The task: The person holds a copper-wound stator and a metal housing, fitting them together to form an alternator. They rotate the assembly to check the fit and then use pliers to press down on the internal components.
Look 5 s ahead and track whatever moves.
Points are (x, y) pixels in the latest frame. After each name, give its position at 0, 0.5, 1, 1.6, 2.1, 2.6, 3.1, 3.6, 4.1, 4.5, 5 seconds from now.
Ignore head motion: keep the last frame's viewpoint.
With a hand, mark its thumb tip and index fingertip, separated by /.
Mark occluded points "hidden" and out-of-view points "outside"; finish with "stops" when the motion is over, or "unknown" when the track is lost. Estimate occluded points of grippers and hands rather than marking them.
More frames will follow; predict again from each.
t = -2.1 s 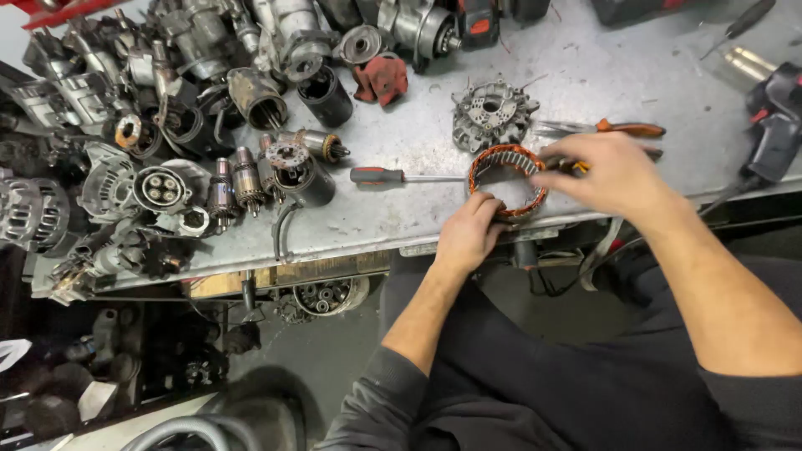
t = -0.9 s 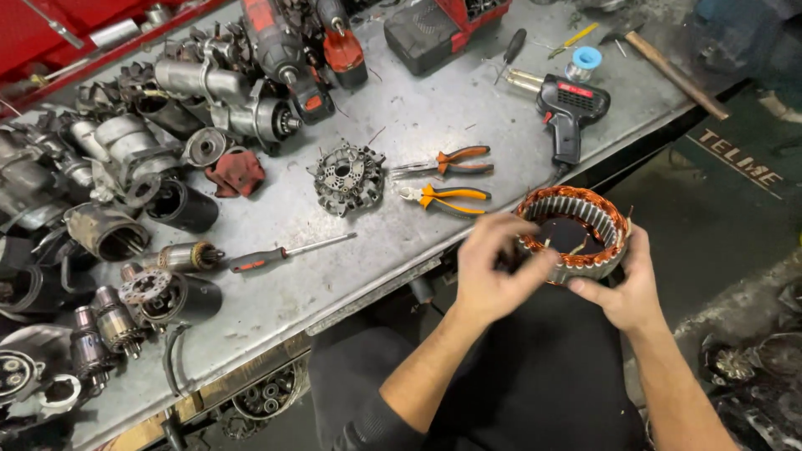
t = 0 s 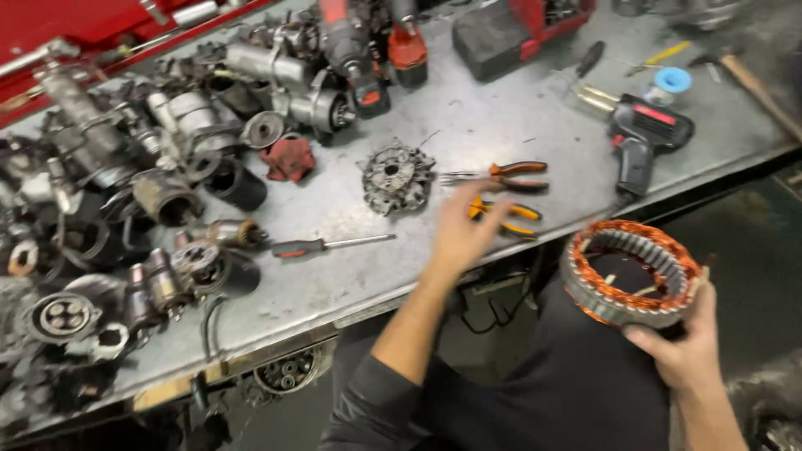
copper-wound stator ring: (630, 274) (633, 273) (608, 279) outside outside outside outside (736, 368) outside outside outside
slotted metal alternator housing: (397, 179) (400, 183) (419, 184) (562, 268) (661, 375) (694, 378) outside stops
left hand: (509, 203)/(497, 187) (396, 227)/(385, 175) (432, 222)/(414, 189) (498, 260)/(546, 239) (626, 344)/(618, 329) (637, 339)/(596, 293) outside (692, 332)/(704, 293) (776, 447)/(756, 375) (664, 427)/(700, 323) outside/(754, 361)
right hand: (624, 332)/(680, 266) (623, 333)/(669, 253) (609, 331)/(657, 237) outside outside outside outside (737, 449)/outside outside outside/(791, 338) outside

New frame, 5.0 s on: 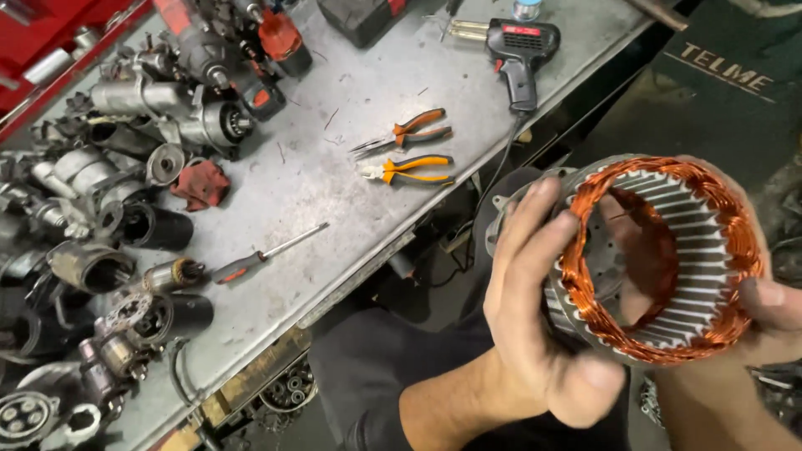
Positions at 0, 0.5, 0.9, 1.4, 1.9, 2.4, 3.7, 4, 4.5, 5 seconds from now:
copper-wound stator ring: (654, 259) (627, 277) (677, 310) (623, 290) (588, 287) (585, 281) (582, 278) (579, 275) (575, 267) (566, 276)
slotted metal alternator housing: (576, 244) (576, 244) (546, 254) (554, 253) (558, 253) (562, 258) (564, 260) (560, 258) (557, 253) (554, 260)
left hand: (610, 355)/(544, 211) (520, 370)/(489, 232) (503, 235)/(499, 201) (506, 246)/(497, 220) (553, 326)/(520, 229) (513, 288)/(519, 221) (488, 272)/(517, 220) (491, 272)/(515, 222) (485, 266)/(512, 221) (507, 275)/(507, 217)
right hand: (736, 276)/(685, 170) (708, 317)/(692, 214) (699, 262)/(687, 223) (684, 296)/(667, 207) (643, 304)/(633, 226) (633, 312)/(645, 237) (567, 357)/(660, 257) (560, 355)/(651, 246) (562, 348)/(645, 240) (535, 341)/(610, 261)

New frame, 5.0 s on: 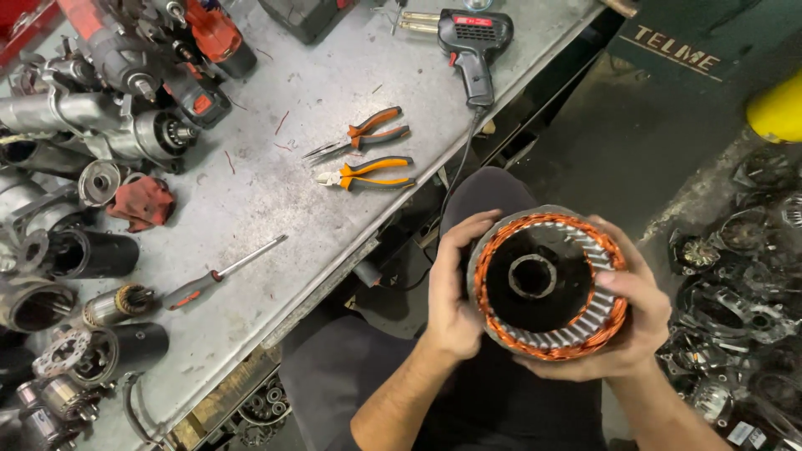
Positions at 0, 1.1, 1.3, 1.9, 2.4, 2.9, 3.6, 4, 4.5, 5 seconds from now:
copper-wound stator ring: (550, 286) (554, 298) (582, 285) (552, 300) (570, 268) (571, 254) (560, 251) (557, 246) (554, 242) (548, 248)
slotted metal alternator housing: (538, 276) (532, 279) (493, 284) (470, 312) (471, 304) (472, 297) (459, 290) (456, 286) stops
left hand: (485, 292)/(484, 217) (516, 346)/(458, 233) (519, 353)/(459, 235) (486, 399)/(460, 281) (486, 396)/(458, 274) (466, 338)/(463, 266) (439, 315)/(447, 258) (435, 305)/(440, 247) (433, 311)/(437, 246) (449, 311)/(431, 256)
right hand: (519, 354)/(598, 270) (536, 365)/(613, 279) (557, 364)/(654, 262) (528, 385)/(562, 215) (545, 335)/(537, 265) (546, 323)/(543, 236) (529, 319)/(524, 258) (530, 289)/(528, 257) (531, 283)/(530, 248) (524, 294)/(522, 239)

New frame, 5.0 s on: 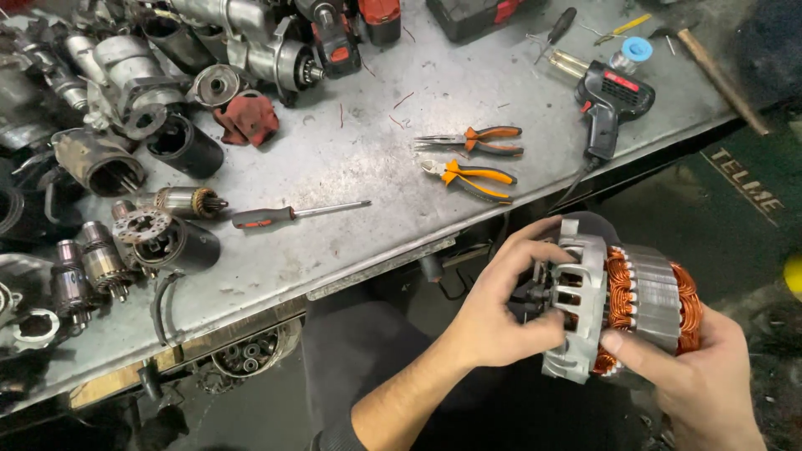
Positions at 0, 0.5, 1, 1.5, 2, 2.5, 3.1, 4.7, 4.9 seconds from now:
copper-wound stator ring: (652, 304) (655, 305) (649, 306) (671, 336) (674, 340) (685, 347) (666, 348) (671, 351) (666, 358)
slotted metal alternator housing: (574, 302) (575, 305) (572, 306) (587, 328) (596, 337) (607, 346) (605, 358) (630, 363) (620, 365)
left hand: (558, 323)/(564, 266) (571, 333)/(561, 267) (578, 329)/(553, 271) (585, 405)/(554, 308) (603, 429)/(563, 333) (576, 402)/(571, 331) (574, 427)/(573, 350) (585, 430)/(592, 357) (580, 411)/(587, 357)
right hand: (611, 338)/(622, 288) (608, 347)/(619, 297) (611, 341)/(615, 304) (649, 369)/(651, 300) (644, 378)/(644, 305) (649, 388)/(644, 307) (624, 385)/(638, 311) (736, 415)/(755, 350) (681, 407)/(706, 340)

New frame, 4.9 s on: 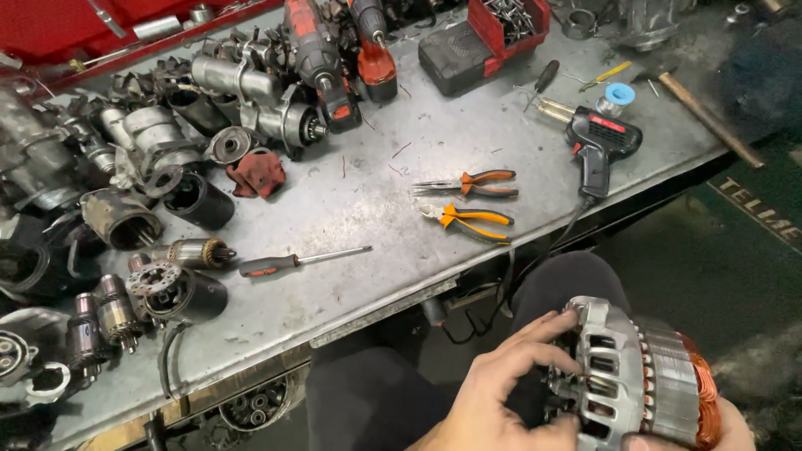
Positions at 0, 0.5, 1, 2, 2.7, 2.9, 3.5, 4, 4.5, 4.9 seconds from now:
copper-wound stator ring: (677, 382) (668, 370) (652, 343) (652, 350) (653, 353) (659, 357) (655, 356) (654, 358) (658, 357) (650, 345)
slotted metal alternator housing: (603, 378) (591, 363) (581, 340) (580, 337) (584, 339) (585, 338) (585, 343) (577, 341) (580, 340) (582, 334)
left hand: (570, 426)/(572, 373) (563, 409)/(555, 361) (557, 385)/(547, 336) (548, 383)/(552, 342) (550, 394)/(554, 339) (563, 399)/(559, 340) (564, 401)/(555, 344) (550, 391)/(548, 338) (559, 447)/(556, 343) (570, 431)/(555, 335)
right hand: (698, 433)/(715, 360) (622, 426)/(636, 337) (613, 403)/(615, 308) (620, 413)/(611, 318) (616, 409)/(620, 318) (621, 412)/(626, 324) (614, 415)/(616, 327) (610, 419)/(610, 333) (615, 420)/(609, 332) (604, 391)/(617, 319)

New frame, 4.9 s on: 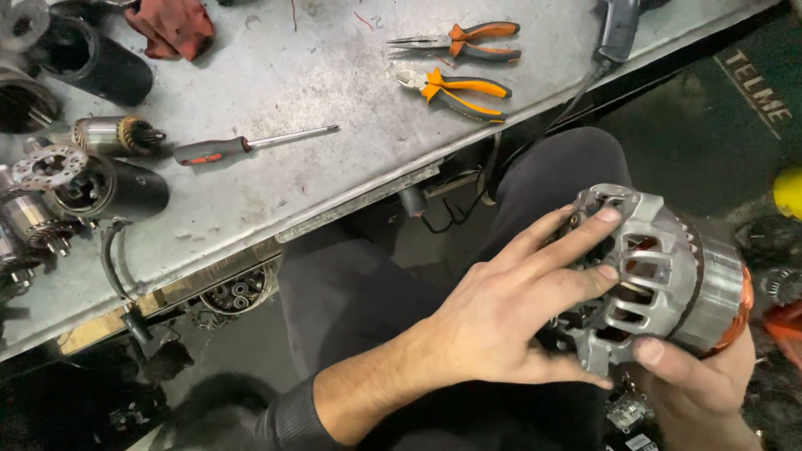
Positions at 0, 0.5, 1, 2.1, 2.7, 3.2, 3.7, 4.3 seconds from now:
copper-wound stator ring: (714, 288) (708, 302) (707, 310) (725, 291) (735, 276) (748, 278) (750, 277) (745, 269)
slotted metal alternator housing: (637, 276) (629, 287) (628, 293) (640, 290) (656, 258) (664, 255) (666, 251) (661, 266)
left hand: (598, 385)/(599, 275) (587, 405)/(595, 278) (575, 400)/(600, 329) (597, 403)/(611, 301) (605, 395)/(651, 276) (647, 348)/(654, 236) (648, 347)/(654, 236) (628, 351)/(656, 259)
right hand: (640, 337)/(669, 250) (633, 351)/(658, 258) (638, 373)/(646, 282) (698, 333)/(670, 247) (650, 356)/(687, 246) (661, 338)/(695, 230) (680, 329)/(711, 233) (704, 300)/(770, 229)

